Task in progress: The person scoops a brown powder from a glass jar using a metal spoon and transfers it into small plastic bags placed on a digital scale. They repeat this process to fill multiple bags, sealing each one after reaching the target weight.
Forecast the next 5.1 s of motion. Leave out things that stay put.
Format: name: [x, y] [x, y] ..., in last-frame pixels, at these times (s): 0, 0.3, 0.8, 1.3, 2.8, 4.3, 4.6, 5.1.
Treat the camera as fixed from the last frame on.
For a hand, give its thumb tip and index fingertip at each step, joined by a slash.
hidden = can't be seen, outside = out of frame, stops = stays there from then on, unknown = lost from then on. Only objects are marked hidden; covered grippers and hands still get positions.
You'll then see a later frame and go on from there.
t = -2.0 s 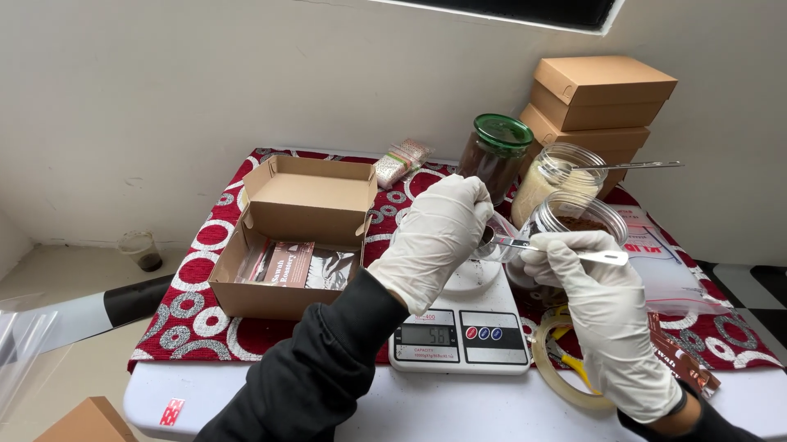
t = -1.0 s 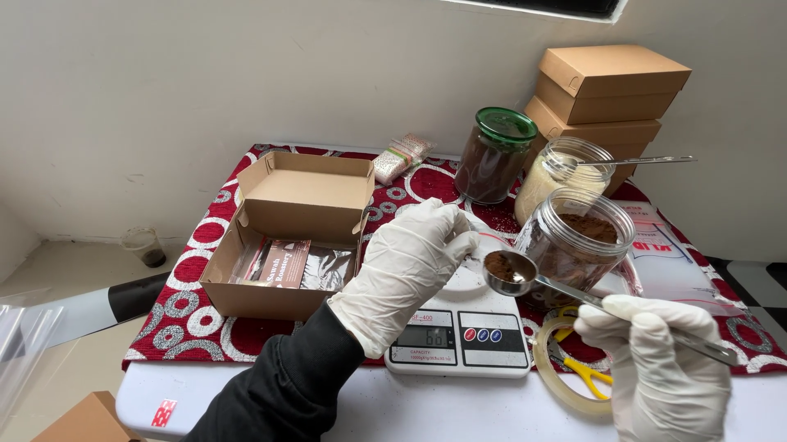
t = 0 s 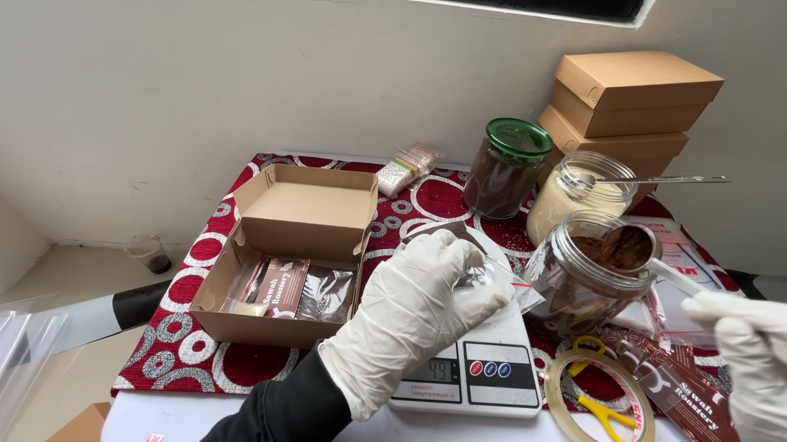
long-handled metal measuring spoon: [692, 287] [674, 292] [709, 269] [708, 272] [595, 299] [699, 281] [687, 282] [659, 281]
small zip bag of brown powder: [470, 260] [472, 259] [468, 254] [475, 257] [485, 264] [468, 268] [470, 268] [471, 256]
left hand: [501, 285]/[476, 266] [511, 303]/[480, 275] [503, 308]/[474, 293] [490, 276]/[468, 290] [475, 254]/[465, 256] [496, 276]/[465, 275] [503, 286]/[465, 279] [481, 281]/[473, 277]
right hand: [714, 326]/[697, 299] [697, 310]/[675, 302] outside/[746, 277] [770, 276]/[729, 269] [632, 289]/[606, 283] [769, 280]/[720, 281] [745, 280]/[700, 279] [672, 270]/[653, 265]

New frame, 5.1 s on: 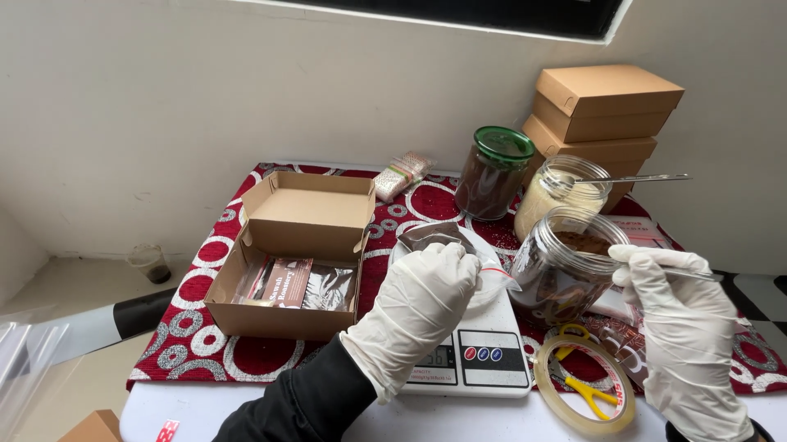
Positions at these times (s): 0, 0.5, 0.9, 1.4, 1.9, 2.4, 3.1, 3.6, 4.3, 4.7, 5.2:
long-handled metal measuring spoon: [625, 262] [642, 252] stops
small zip bag of brown powder: [461, 249] [463, 239] [457, 211] [484, 185] [493, 133] [494, 116] [480, 126] [480, 152] [454, 158] [447, 160] [437, 144]
left hand: [472, 272]/[464, 268] [432, 217]/[446, 210] [456, 190]/[447, 186] [501, 187]/[498, 153] [509, 200]/[519, 180] [487, 159]/[480, 114] [472, 151]/[481, 128] [470, 162]/[480, 146] [451, 130]/[461, 133] [435, 101]/[457, 117] [416, 98]/[420, 100]
right hand: [637, 253]/[622, 251] [567, 335]/[600, 299] [462, 208]/[470, 187] [535, 133]/[531, 145] [526, 169]/[524, 116] [485, 176]/[486, 144] [483, 174]/[477, 139] [490, 163]/[487, 153] [448, 197]/[440, 165] [435, 228]/[429, 203] [463, 181]/[454, 172]

